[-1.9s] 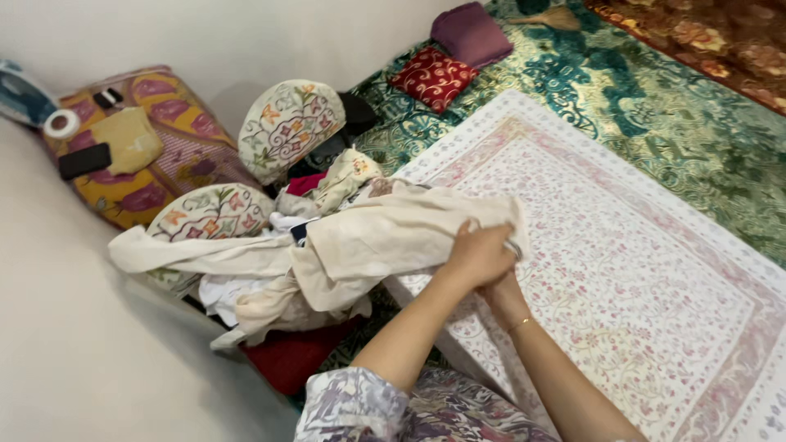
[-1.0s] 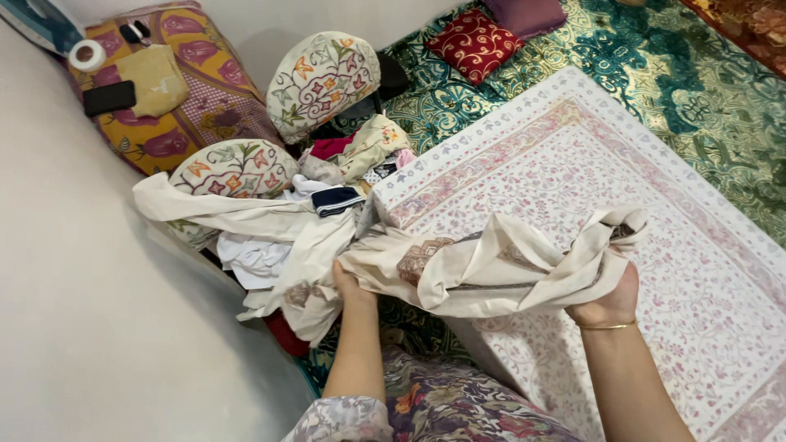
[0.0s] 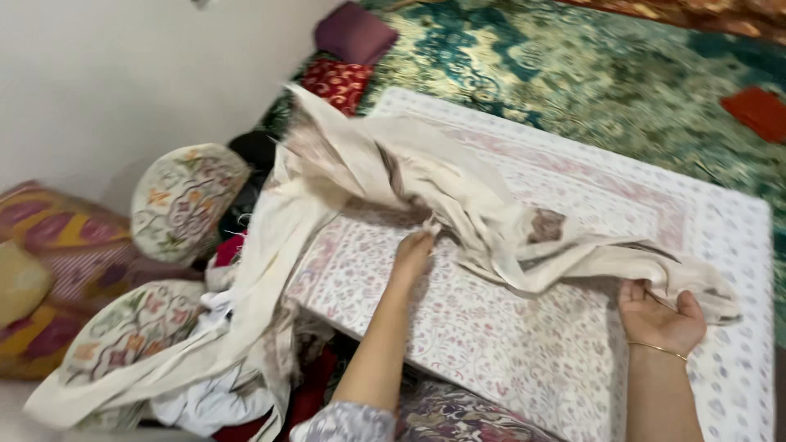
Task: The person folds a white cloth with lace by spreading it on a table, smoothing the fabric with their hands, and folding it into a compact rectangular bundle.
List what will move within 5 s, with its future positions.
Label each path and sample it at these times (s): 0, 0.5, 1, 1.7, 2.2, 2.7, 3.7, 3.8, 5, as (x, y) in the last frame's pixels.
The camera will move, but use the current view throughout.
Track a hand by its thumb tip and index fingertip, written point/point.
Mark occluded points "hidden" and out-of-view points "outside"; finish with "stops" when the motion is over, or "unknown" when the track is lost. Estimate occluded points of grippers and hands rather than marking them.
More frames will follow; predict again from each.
white cloth with brown lace trim: (436, 190) (454, 204) (463, 205) (476, 217) (460, 232) (444, 243) (483, 245) (492, 248) (518, 213)
left hand: (434, 235)/(430, 246) (436, 253)/(433, 246) (448, 262)/(447, 255) (496, 286)/(514, 268) (421, 274)/(429, 266) (350, 283)/(354, 266) (402, 265)/(405, 252) (401, 263)/(405, 250) (522, 286)/(518, 281)
right hand: (680, 293)/(670, 283) (593, 314)/(593, 306) (526, 278)/(528, 274) (527, 308)/(519, 298) (577, 345)/(565, 328) (690, 305)/(681, 278) (756, 331)/(766, 323) outside (744, 315)/(750, 318)

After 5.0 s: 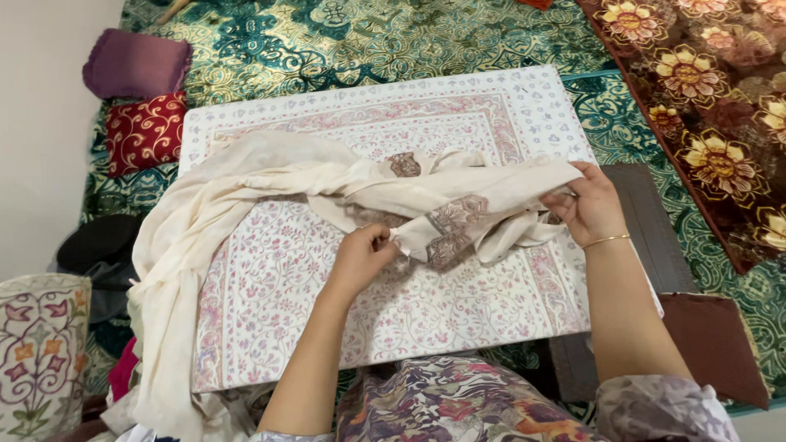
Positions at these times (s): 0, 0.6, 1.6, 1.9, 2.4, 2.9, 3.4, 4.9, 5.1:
white cloth with brown lace trim: (356, 184) (379, 181) (393, 213) (372, 222) (348, 186) (382, 114) (389, 166) outside (409, 108)
left hand: (394, 248)/(391, 246) (490, 226)/(477, 225) (360, 270)/(363, 270) (294, 239)/(261, 199) (240, 158)/(225, 150) (272, 148)/(271, 125) (244, 227)/(237, 200) (188, 164)/(192, 170) (201, 221)/(204, 228)
right hand: (559, 174)/(564, 174) (470, 246)/(474, 224) outside (575, 205)/(583, 169) (523, 201)/(511, 205) (639, 126)/(622, 107) (574, 213)/(549, 206) (719, 16)/(731, 0) (625, 172)/(624, 171)

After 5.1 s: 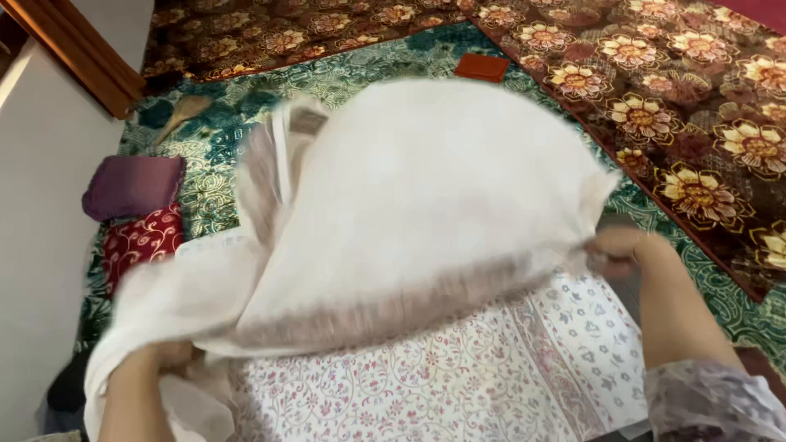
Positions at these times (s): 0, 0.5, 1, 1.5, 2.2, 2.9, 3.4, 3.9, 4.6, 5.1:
white cloth with brown lace trim: (381, 221) (393, 271) (388, 299) (400, 299) (367, 315) (396, 332) (376, 320) (359, 323) (345, 334) (333, 346)
left hand: (186, 366)/(190, 371) (215, 357)/(216, 341) (192, 399)/(205, 380) (247, 390)/(257, 369) outside/(224, 438) outside (375, 401)/(368, 394) (411, 405)/(419, 407) (253, 411)/(266, 387) outside
right hand: (599, 249)/(598, 249) (623, 276)/(614, 266) (666, 316)/(658, 311) (441, 405)/(423, 424) (547, 335)/(509, 324) (712, 327)/(691, 313) (498, 338)/(486, 334) (427, 414)/(424, 405) (461, 438)/(454, 433) (470, 419)/(471, 411)

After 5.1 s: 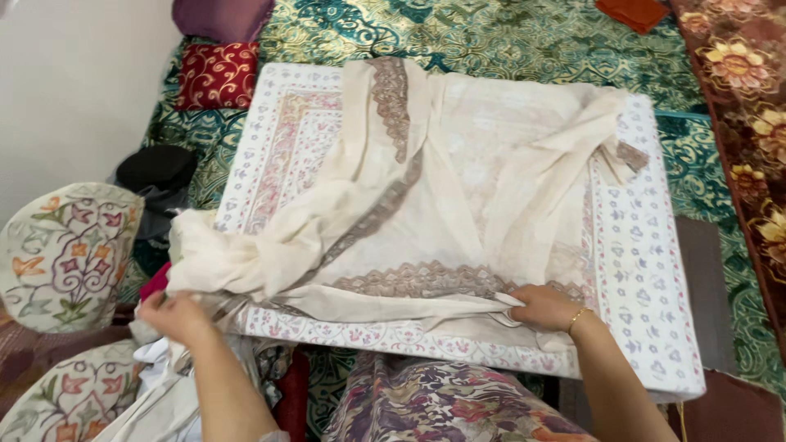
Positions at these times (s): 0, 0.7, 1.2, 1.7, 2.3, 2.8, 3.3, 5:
white cloth with brown lace trim: (405, 203) (414, 199) (406, 178) (407, 157) (397, 173) (394, 179) (408, 184) (409, 176)
left hand: (194, 292)/(168, 296) (320, 232)/(327, 227) (240, 113)/(241, 119) (318, 97)/(326, 62) (245, 182)/(207, 168) (261, 184)/(253, 160) (253, 226)/(252, 224) (194, 178)/(206, 184)
right hand: (506, 313)/(506, 310) (461, 299)/(464, 303) (462, 295)/(473, 298) (465, 292)/(475, 294) (461, 293)/(470, 299) (464, 299)/(467, 304) (461, 299)/(463, 304) (467, 297)/(466, 301)

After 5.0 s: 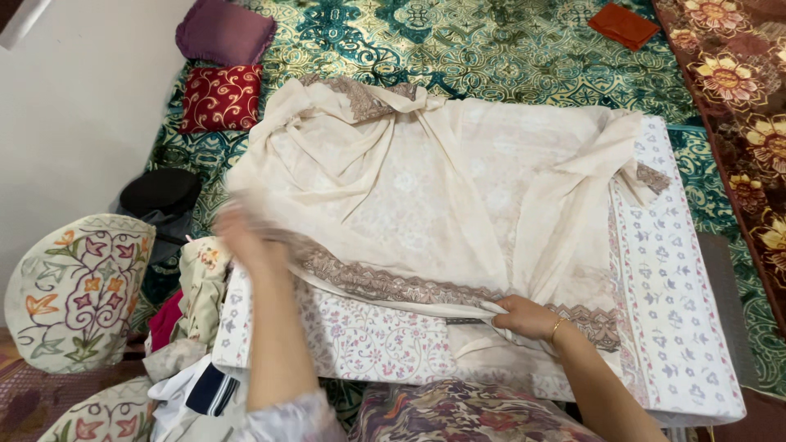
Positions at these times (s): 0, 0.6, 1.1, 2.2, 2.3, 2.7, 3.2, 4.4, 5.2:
white cloth with brown lace trim: (436, 203) (437, 216) (427, 211) (447, 224) (456, 218) (474, 208) (477, 205) stops
left hand: (222, 212)/(229, 215) (448, 314)/(438, 300) (445, 336)/(451, 328) (315, 238)/(294, 225) (404, 247)/(368, 222) (492, 286)/(474, 267) (516, 297)/(507, 284) (517, 290)/(515, 267) (462, 295)/(451, 297)
right hand: (498, 323)/(496, 327) (504, 276)/(499, 277) (437, 314)/(448, 317) (571, 244)/(560, 244) (566, 233)/(554, 228) (520, 248)/(505, 252) (517, 265)/(507, 274) (509, 272)/(508, 277) (698, 103)/(702, 108)

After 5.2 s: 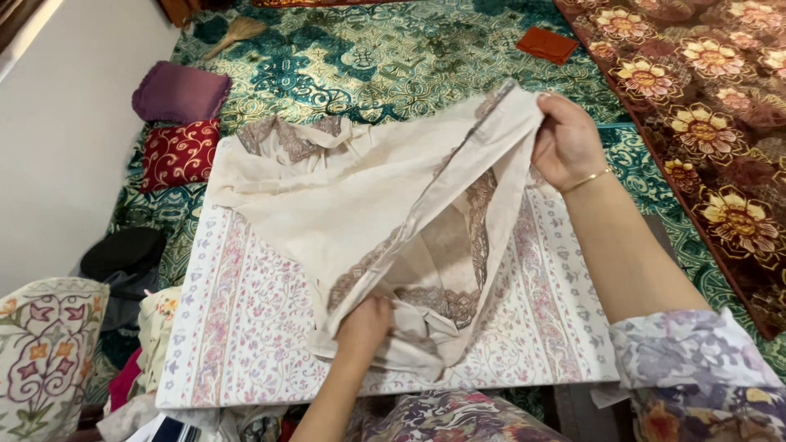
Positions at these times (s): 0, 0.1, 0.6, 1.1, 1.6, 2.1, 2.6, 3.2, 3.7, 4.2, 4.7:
white cloth with brown lace trim: (387, 215) (391, 207) (398, 226) (401, 222) (399, 218) (389, 226) (385, 216) (382, 205) (383, 200) (385, 210) (386, 221)
left hand: (387, 299)/(381, 303) (380, 289)/(369, 298) (428, 210)/(409, 164) (351, 164)/(347, 158) (311, 170)/(316, 168) (309, 220)/(305, 204) (373, 250)/(367, 249) (341, 220)/(334, 224) (360, 226)/(355, 214) (378, 309)/(375, 297) (349, 325)/(343, 323)
right hand: (536, 103)/(538, 106) (553, 108)/(544, 99) (526, 191)/(512, 184) (541, 186)/(528, 178) (591, 164)/(591, 176) (534, 197)/(537, 202) (459, 229)/(461, 227) (432, 239)/(439, 241) (432, 239)/(437, 241) (433, 243)/(437, 243) (433, 248)/(437, 247)

